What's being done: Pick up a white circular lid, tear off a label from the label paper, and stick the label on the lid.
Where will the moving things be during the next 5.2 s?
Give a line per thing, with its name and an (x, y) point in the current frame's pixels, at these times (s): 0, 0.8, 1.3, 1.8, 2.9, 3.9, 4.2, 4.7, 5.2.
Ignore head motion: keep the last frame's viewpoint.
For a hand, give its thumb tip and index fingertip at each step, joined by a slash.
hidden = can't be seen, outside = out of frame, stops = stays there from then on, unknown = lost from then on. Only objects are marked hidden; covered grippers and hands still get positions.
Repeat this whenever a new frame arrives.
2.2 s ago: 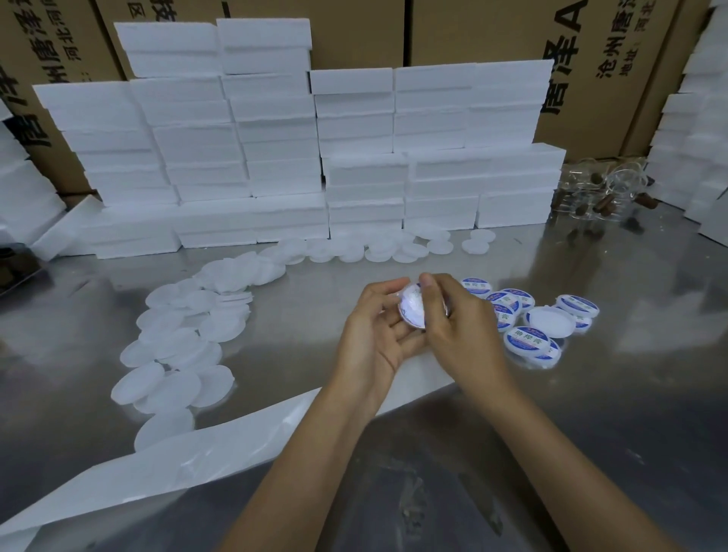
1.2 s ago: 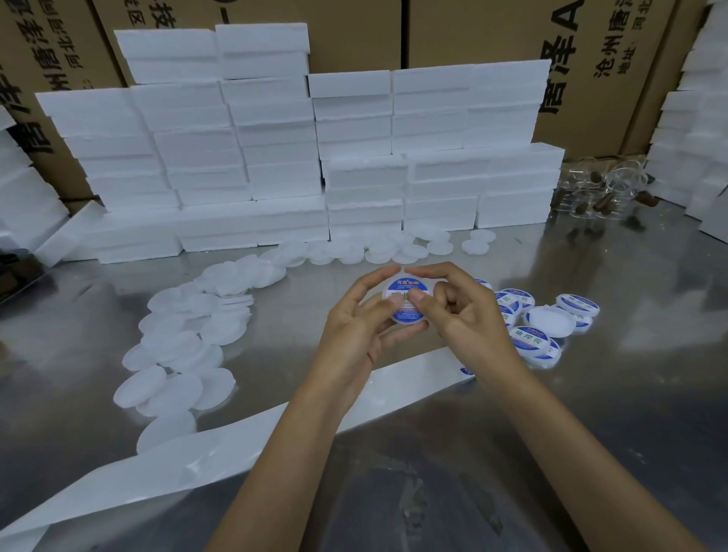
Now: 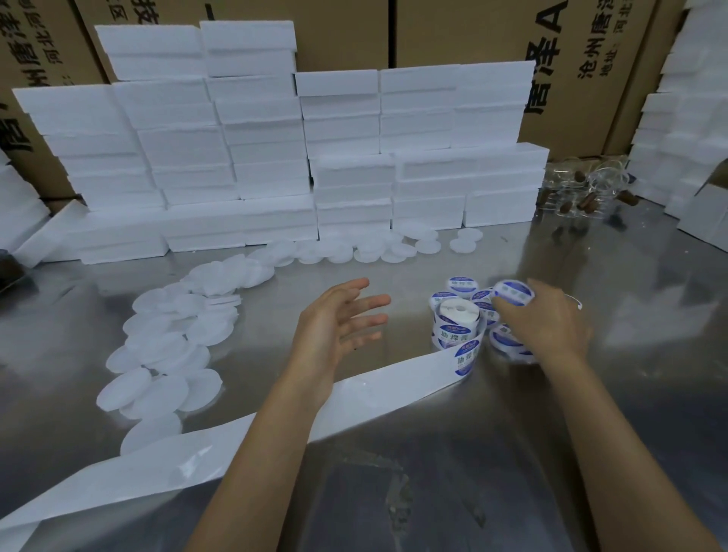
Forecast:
white round lid: (513, 293) hidden hidden (504, 306) stops
white round lid: hidden (218, 317) (235, 308) (383, 298) (375, 323) (349, 309) (349, 308) (348, 312) (349, 326)
label roll with trailing backing strip: (341, 406) (341, 406) (341, 406) (341, 406) (355, 395) (319, 391) (319, 391) (313, 392) (349, 379)
round blue and white label: hidden hidden hidden hidden (427, 341) (394, 337) (390, 335) (392, 336) (414, 295)
left hand: (355, 290)/(370, 279) (231, 326)/(196, 310) (265, 310)/(217, 286) (401, 317)/(381, 265) (389, 343)/(390, 301) (371, 331)/(368, 293) (375, 332)/(367, 292) (368, 331)/(365, 296) (363, 343)/(364, 311)
right hand: (500, 297)/(519, 304) (461, 284)/(448, 268) (448, 288)/(433, 273) (398, 294)/(391, 290) (418, 332)/(403, 325) (388, 335)/(386, 328) (385, 332)/(387, 312) (388, 330)/(385, 324) (415, 305)/(416, 280)

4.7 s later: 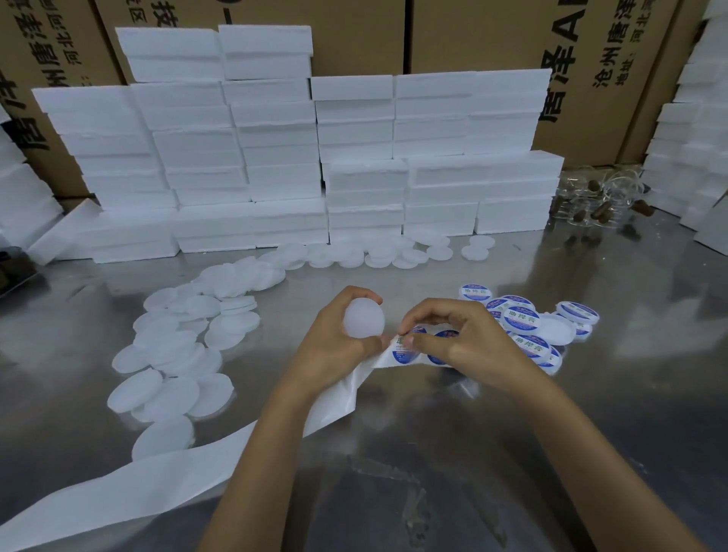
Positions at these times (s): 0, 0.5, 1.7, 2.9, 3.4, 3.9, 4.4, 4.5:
white round lid: (363, 319) (364, 333) (402, 309) (415, 298) (409, 311) (407, 314) (393, 311) (396, 314)
label roll with trailing backing strip: (333, 402) (368, 389) (369, 419) stops
round blue and white label: (408, 345) (433, 303) (413, 304) (416, 298) (410, 311) (408, 314) (393, 311) (398, 314)
left hand: (383, 338)/(381, 303) (377, 351)/(379, 318) (367, 278)/(410, 282) (393, 275)/(418, 268) (423, 327)/(414, 283) (401, 295)/(408, 282) (396, 300)/(389, 288) (393, 293)/(391, 290)
right hand: (405, 338)/(402, 332) (433, 314)/(434, 288) (402, 307)/(414, 285) (414, 292)/(439, 334) (430, 287)/(423, 328) (410, 304)/(443, 332) (399, 312)/(431, 335) (388, 325)/(432, 336)

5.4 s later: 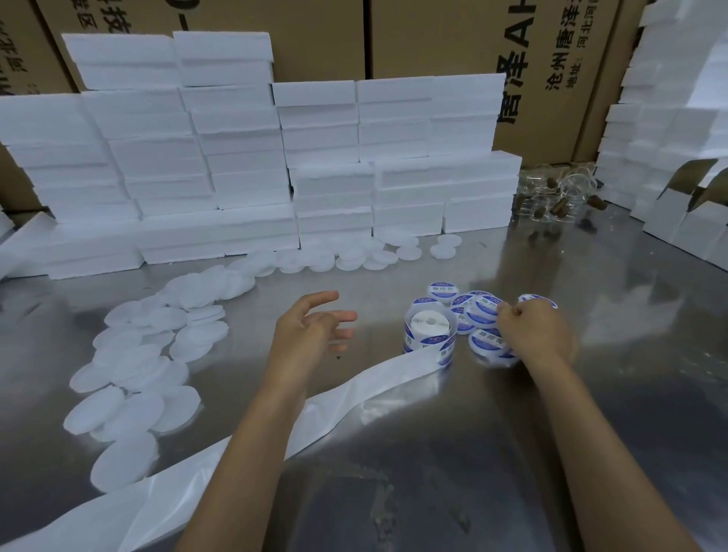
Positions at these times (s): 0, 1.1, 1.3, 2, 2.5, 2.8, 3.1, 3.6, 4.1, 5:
white round lid: hidden (235, 317) (304, 305) (338, 301) (384, 341) (352, 346) (343, 333) (336, 328) (327, 332) (372, 307)
label roll with trailing backing strip: (328, 410) (328, 410) (328, 410) (328, 410) (356, 409) (315, 417) (313, 394) (322, 366) (327, 369) (341, 407)
round blue and white label: hidden hidden hidden hidden (426, 357) (389, 362) (382, 351) (375, 342) (395, 340) (375, 307)
left hand: (326, 321)/(337, 294) (253, 319)/(232, 315) (312, 316)/(298, 304) (346, 306)/(343, 269) (400, 363)/(400, 327) (365, 366)/(377, 330) (363, 343)/(367, 319) (357, 335)/(358, 311) (346, 344)/(346, 316) (334, 271)/(379, 278)
right hand: (511, 303)/(509, 333) (411, 293)/(433, 331) (392, 294)/(407, 331) (433, 303)/(405, 297) (433, 335)/(405, 331) (393, 359)/(392, 351) (386, 346)/(383, 336) (376, 340)/(362, 329) (386, 332)/(394, 324) (367, 308)/(392, 291)

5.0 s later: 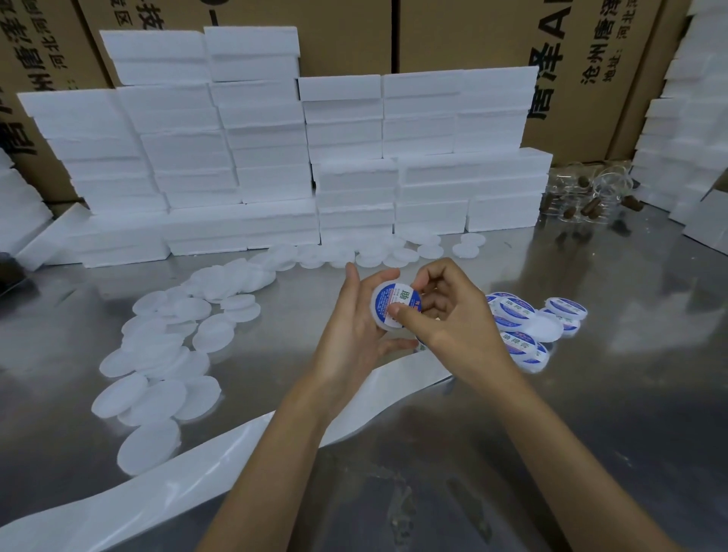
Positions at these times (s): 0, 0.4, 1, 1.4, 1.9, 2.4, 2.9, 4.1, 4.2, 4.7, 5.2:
white round lid: (394, 305) (395, 306) (395, 301) (396, 303) (409, 305) (393, 302) (397, 307) (446, 280) (488, 280) (503, 295) (518, 310)
round blue and white label: (397, 305) (398, 306) (395, 301) (396, 303) (409, 305) (393, 302) (397, 307) (446, 280) (488, 280) (503, 295) (518, 310)
left hand: (357, 267)/(402, 275) (365, 272)/(402, 277) (359, 270)/(398, 275) (383, 280)/(405, 278) (411, 314)/(403, 281) (399, 303)/(381, 282) (396, 302)/(388, 282) (380, 303)/(384, 276) (373, 300)/(379, 279) (334, 309)/(347, 300) (244, 304)/(232, 293)
right hand: (390, 305)/(415, 289) (390, 306)/(415, 293) (383, 306)/(425, 322) (415, 291)/(422, 315) (430, 280)/(423, 317) (404, 294)/(426, 319) (420, 291)/(428, 318) (462, 273)/(479, 302) (506, 272)/(514, 304) (491, 278)/(509, 316) (437, 296)/(453, 329)

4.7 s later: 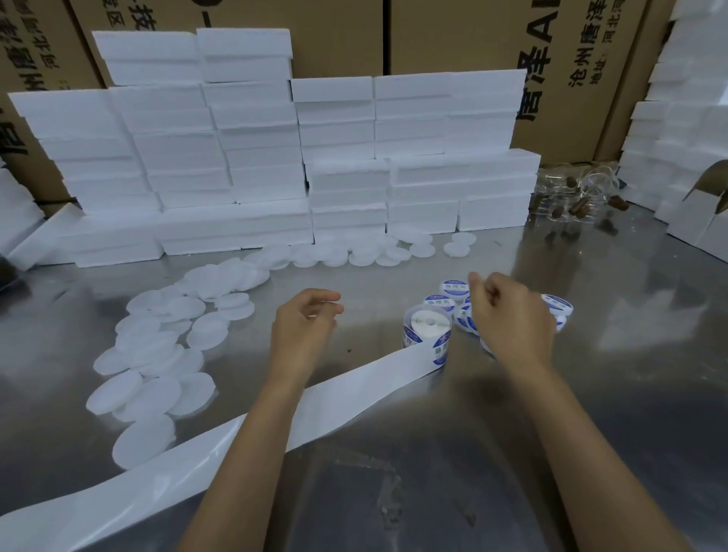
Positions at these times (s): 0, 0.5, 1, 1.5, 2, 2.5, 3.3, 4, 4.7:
white round lid: (490, 291) (504, 306) stops
white round lid: (231, 300) (234, 302) (282, 276) (392, 273) (398, 325) (355, 336) (337, 338) (335, 343) (375, 302)
label roll with trailing backing strip: (338, 401) (338, 401) (338, 401) (338, 401) (379, 398) (331, 399) (314, 383) (320, 393) (348, 405)
round blue and white label: (490, 291) (504, 306) stops
round blue and white label: hidden hidden hidden hidden hidden (394, 354) (381, 351) (416, 298) (381, 300)
left hand: (326, 306)/(339, 298) (237, 303)/(225, 292) (292, 289)/(281, 276) (407, 280)/(384, 234) (428, 346)/(409, 317) (368, 350)/(379, 328) (362, 356)/(369, 333) (367, 362)/(363, 341) (332, 259)/(390, 272)
right hand: (478, 276)/(496, 312) (427, 293)/(441, 324) (414, 282)/(430, 318) (408, 275)/(401, 304) (456, 302)/(433, 293) (405, 341)/(383, 325) (383, 348)/(367, 340) (427, 298)/(426, 284) (380, 300)/(389, 281)

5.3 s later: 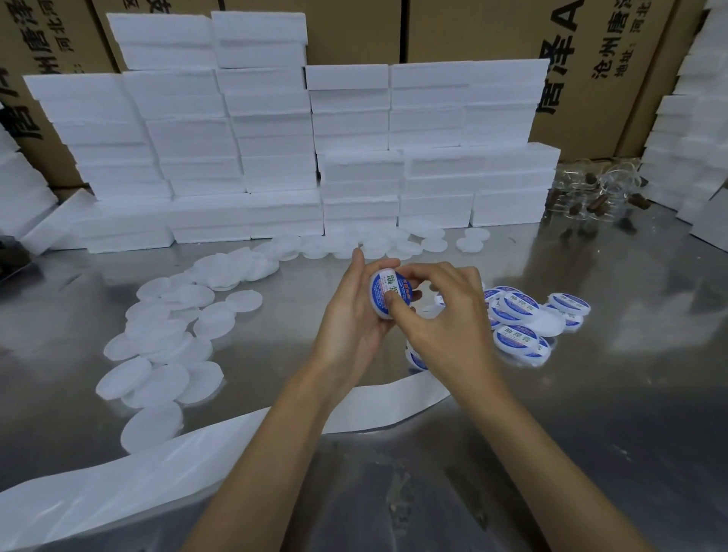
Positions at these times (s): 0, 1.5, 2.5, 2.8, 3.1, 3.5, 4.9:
white round lid: (390, 294) (406, 294) (383, 308) (443, 275) (503, 308) hidden hidden
white round lid: (242, 300) (242, 300) (242, 300) (242, 300) (242, 300) (242, 300) (379, 305)
round blue and white label: (391, 294) (406, 294) (383, 308) (443, 275) (503, 308) hidden hidden
left hand: (359, 255)/(404, 269) (405, 291)/(390, 280) (376, 270)/(378, 286) (371, 275)/(363, 252) (353, 296)/(351, 269) (334, 299)/(342, 282) (379, 294)/(386, 279)
right hand: (389, 294)/(397, 271) (421, 275)/(428, 308) (382, 306)/(421, 334) (452, 269)/(470, 305) (511, 299)/(529, 331) (463, 275)/(486, 311) (407, 296)/(414, 260)

